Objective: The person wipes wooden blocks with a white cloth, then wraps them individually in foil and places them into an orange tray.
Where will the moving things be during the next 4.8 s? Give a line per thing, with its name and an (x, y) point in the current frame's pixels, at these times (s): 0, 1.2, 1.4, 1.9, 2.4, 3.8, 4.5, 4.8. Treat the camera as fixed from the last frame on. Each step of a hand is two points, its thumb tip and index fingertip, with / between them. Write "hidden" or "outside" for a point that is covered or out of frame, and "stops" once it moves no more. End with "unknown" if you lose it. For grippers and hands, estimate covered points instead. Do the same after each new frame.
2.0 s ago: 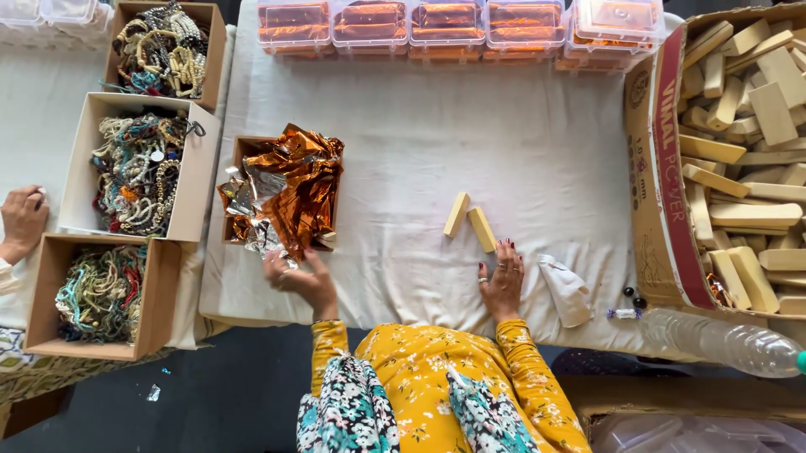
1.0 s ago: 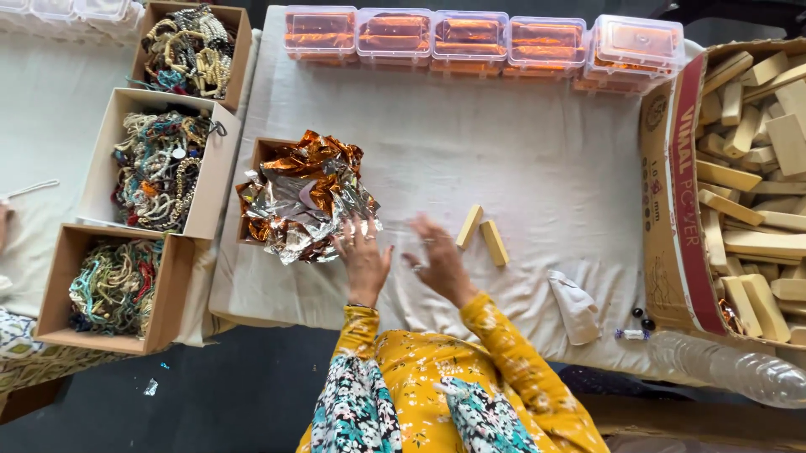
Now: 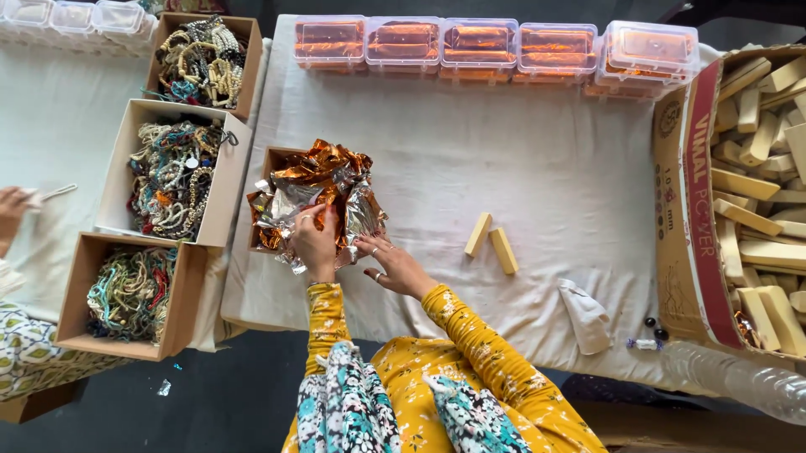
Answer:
left hand: (328, 209)/(322, 207) (295, 210)/(291, 209) (352, 221)/(347, 218) (297, 211)/(295, 204) (334, 216)/(313, 195) (343, 215)/(338, 208) (333, 221)/(332, 211) (323, 223)/(325, 225)
right hand: (366, 273)/(355, 242) (362, 272)/(347, 252) (364, 260)/(361, 230) (365, 272)/(350, 228) (366, 273)/(350, 231) (385, 221)/(395, 209) (376, 227)/(379, 224) (382, 234)/(383, 220)

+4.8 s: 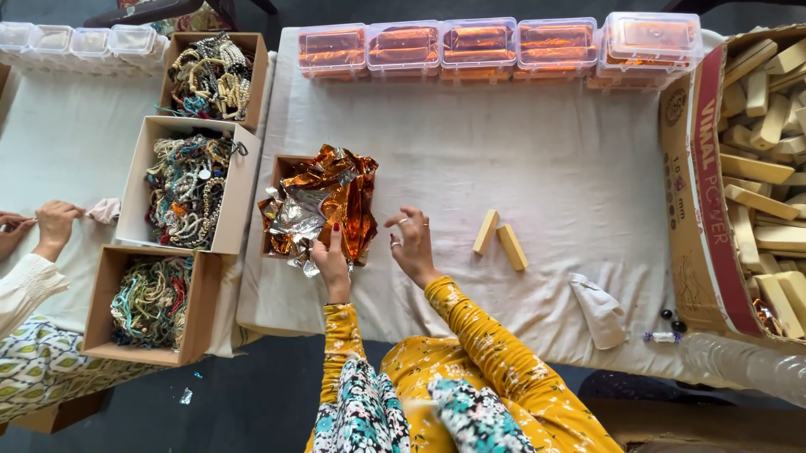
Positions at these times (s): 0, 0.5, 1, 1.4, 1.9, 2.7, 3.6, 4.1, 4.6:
copper and silver foil sheet: hidden hidden (369, 227) (367, 228) (362, 234) (366, 238) (445, 245) (487, 245) (492, 244)
crinkled copper and silver foil sheet: hidden hidden hidden hidden hidden hidden (377, 229) (391, 220) (391, 227)
left hand: (334, 227)/(337, 229) (340, 232)/(327, 228) (356, 228)/(356, 224) (351, 225)/(334, 212) (348, 224)/(329, 211) (330, 216)/(324, 204) (367, 258)/(357, 252) (432, 251)/(408, 222) (404, 245)/(403, 245)
right hand: (393, 236)/(393, 222) (377, 230)/(383, 227) (386, 225)/(386, 226) (380, 232)/(377, 231) (377, 234)/(377, 233) (387, 251)/(385, 250) (512, 293)/(511, 289) (521, 293)/(521, 291) (522, 295)/(521, 291)

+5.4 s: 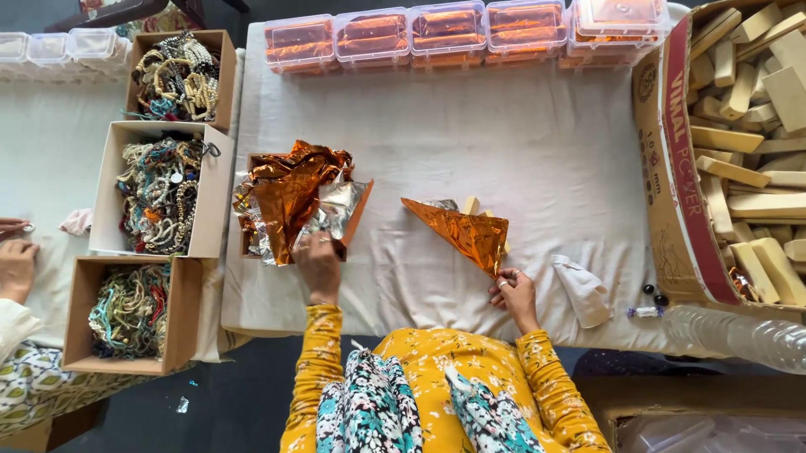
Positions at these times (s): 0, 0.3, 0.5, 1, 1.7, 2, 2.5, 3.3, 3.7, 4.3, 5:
copper and silver foil sheet: (465, 232) (463, 233) (466, 229) (464, 234) (468, 235) (463, 234) (490, 188) (468, 212) (469, 213) (479, 207) (477, 210)
crinkled copper and silver foil sheet: (341, 211) (343, 212) (341, 207) (325, 190) (324, 199) (321, 208) (321, 212) (321, 212) (321, 212) hidden hidden
small copper and silver foil piece: hidden hidden hidden hidden hidden hidden hidden (288, 322) (249, 314) (330, 229) (333, 215)
left hand: (324, 240)/(325, 234) (341, 245)/(338, 246) (334, 246)/(329, 251) (351, 241)/(329, 238) (334, 243)/(336, 246) (340, 250)/(339, 254) (389, 240)/(384, 224) (302, 296)/(271, 307) (243, 316)/(228, 318) (351, 253)/(341, 248) (384, 258)/(353, 231)
right hand: (500, 276)/(498, 272) (498, 277)/(496, 273) (500, 277)/(498, 273) (502, 278)/(500, 274) (502, 281)/(500, 277) (504, 278)/(502, 275) (543, 229)/(545, 224) (491, 262)/(489, 261) (493, 263)/(491, 261) stops

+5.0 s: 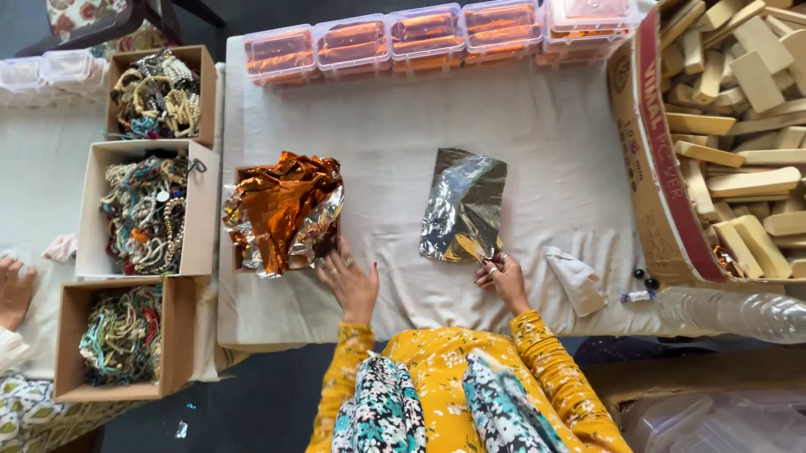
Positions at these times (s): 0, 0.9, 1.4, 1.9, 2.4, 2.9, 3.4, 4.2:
pale wooden block: (464, 209) (464, 209) (464, 209) (464, 209) (455, 208) (493, 237) (502, 213) (463, 185)
pale wooden block: hidden (487, 228) (494, 210) (497, 213) (469, 207) (504, 231) (511, 212) (460, 197)
copper and silver foil sheet: (463, 208) (433, 212) (412, 215) (411, 216) (412, 218) (420, 215) (457, 204) (464, 191)
left hand: (377, 263)/(344, 237) (448, 244)/(425, 214) (437, 257)/(419, 216) (441, 257)/(422, 220) (443, 258)/(423, 221) (450, 256)/(429, 210) (486, 251)/(462, 197) (471, 240)/(435, 202)
right hand: (487, 260)/(485, 261) (489, 254)/(489, 251) (491, 221)/(498, 193) (490, 218)/(504, 202) (453, 221)/(477, 199) (498, 247)/(509, 221) (506, 228)/(516, 201) (474, 204)/(459, 190)

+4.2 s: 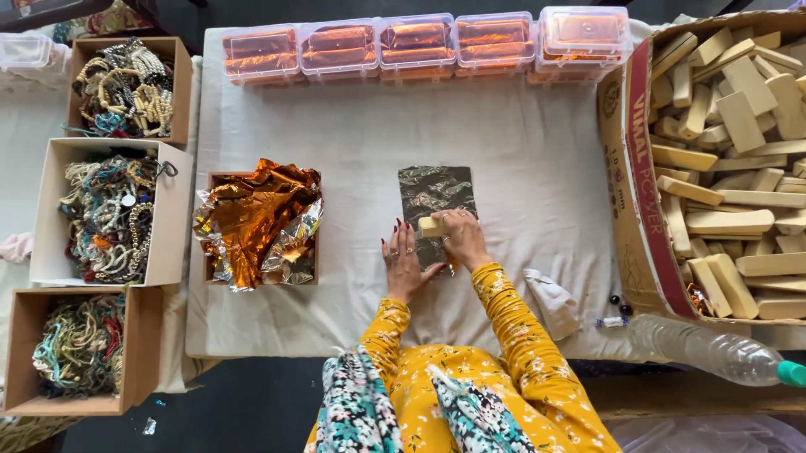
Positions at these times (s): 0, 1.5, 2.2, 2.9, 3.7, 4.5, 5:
copper and silver foil sheet: (440, 216) (434, 215) (442, 222) (449, 227) (451, 227) (446, 232) (444, 232)
left hand: (445, 266)/(409, 226) (432, 239)/(423, 226) (416, 237)/(413, 235) (419, 227)/(409, 221) (450, 264)/(451, 240) (429, 266)/(420, 241) (442, 268)/(441, 243)
right hand: (448, 231)/(435, 216) (462, 228)/(464, 222) (462, 234)/(462, 231) (462, 235)/(463, 231) (476, 239)/(481, 238) (451, 267)/(454, 247) (449, 263)/(451, 244)

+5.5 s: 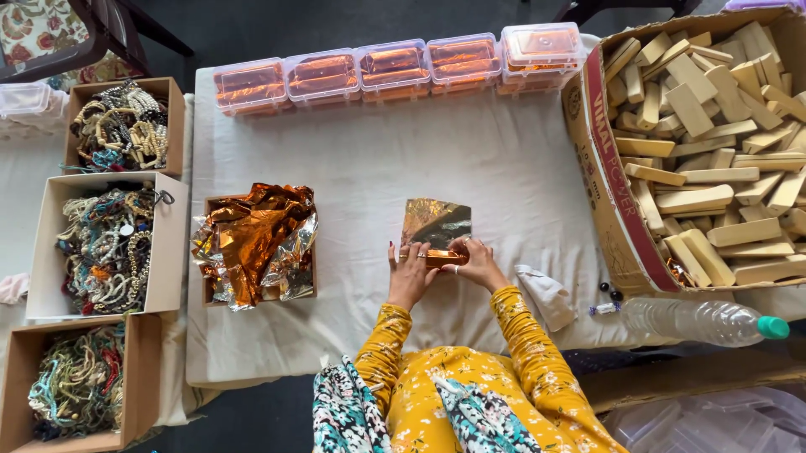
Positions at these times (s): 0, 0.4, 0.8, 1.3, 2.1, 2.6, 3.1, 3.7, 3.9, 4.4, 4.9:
copper and silver foil sheet: (437, 238) (437, 236) (433, 231) (428, 236) (431, 228) (430, 228) (434, 239) (442, 252) (449, 245) (559, 218) (566, 218)
left hand: (437, 270)/(426, 242) (438, 262)/(426, 245) (431, 255)/(422, 242) (404, 246)/(396, 244) (435, 249)/(433, 228) (436, 249)/(435, 229) (435, 251)/(432, 232) (439, 261)/(434, 245) (438, 255)/(429, 240) (426, 280)/(410, 255) (425, 279)/(410, 255)
right hand: (445, 266)/(451, 247) (447, 257)/(450, 246) (444, 246)/(450, 229) (440, 233)/(462, 222) (459, 217)/(465, 206) (449, 220)/(449, 214) (452, 246)/(449, 238) (454, 262)/(455, 251) (468, 258)/(469, 247) (571, 228)/(570, 226) (581, 234)/(593, 239)

